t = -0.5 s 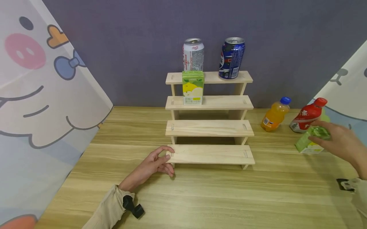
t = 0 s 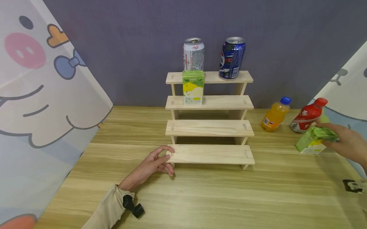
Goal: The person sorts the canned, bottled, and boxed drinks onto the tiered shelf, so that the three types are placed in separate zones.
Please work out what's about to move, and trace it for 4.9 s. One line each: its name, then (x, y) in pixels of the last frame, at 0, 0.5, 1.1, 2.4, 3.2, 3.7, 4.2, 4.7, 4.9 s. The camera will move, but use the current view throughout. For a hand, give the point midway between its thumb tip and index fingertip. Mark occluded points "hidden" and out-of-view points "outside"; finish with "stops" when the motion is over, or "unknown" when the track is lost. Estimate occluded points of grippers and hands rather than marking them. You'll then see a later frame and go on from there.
green and yellow juice box: (315, 141) (314, 141) (311, 142) (296, 131) (287, 122) (286, 113) (281, 95) (261, 88) (255, 87)
right hand: (328, 133) (328, 135) (322, 135) (307, 125) (297, 115) (297, 106) (292, 87) (270, 80) (263, 79)

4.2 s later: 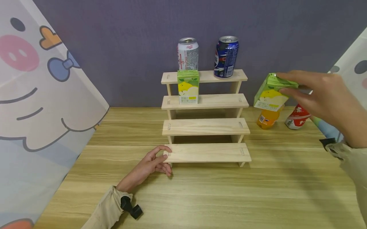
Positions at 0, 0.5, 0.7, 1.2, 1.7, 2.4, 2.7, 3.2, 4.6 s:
green and yellow juice box: (274, 92) (255, 86) (249, 85) (235, 87) (230, 88) stops
right hand: (284, 84) (263, 77) (256, 77) (239, 79) (233, 78) (235, 74) (236, 75) (245, 79) (279, 98)

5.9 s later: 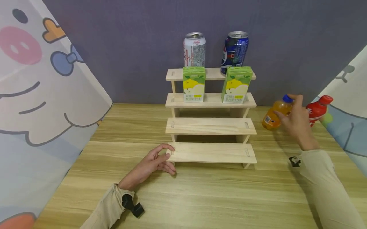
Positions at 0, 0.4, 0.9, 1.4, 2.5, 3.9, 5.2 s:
orange drink bottle with blue cap: (278, 113) (275, 114) (278, 109) (279, 107) (261, 103) (198, 109) (197, 110)
right hand: (289, 102) (287, 103) (289, 100) (289, 97) (268, 94) (196, 99) (222, 105)

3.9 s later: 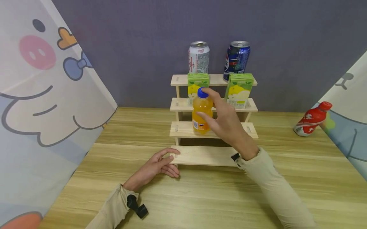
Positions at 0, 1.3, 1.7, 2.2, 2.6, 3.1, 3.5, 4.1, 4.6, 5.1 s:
red drink bottle with red cap: (313, 119) (313, 119) (313, 119) (313, 119) (313, 119) (314, 119) (314, 119) (307, 116) (296, 111) (283, 105)
right hand: (200, 102) (225, 109) (267, 99) (309, 91) (336, 96) (329, 107) (327, 107) (314, 105) (301, 102) (289, 98)

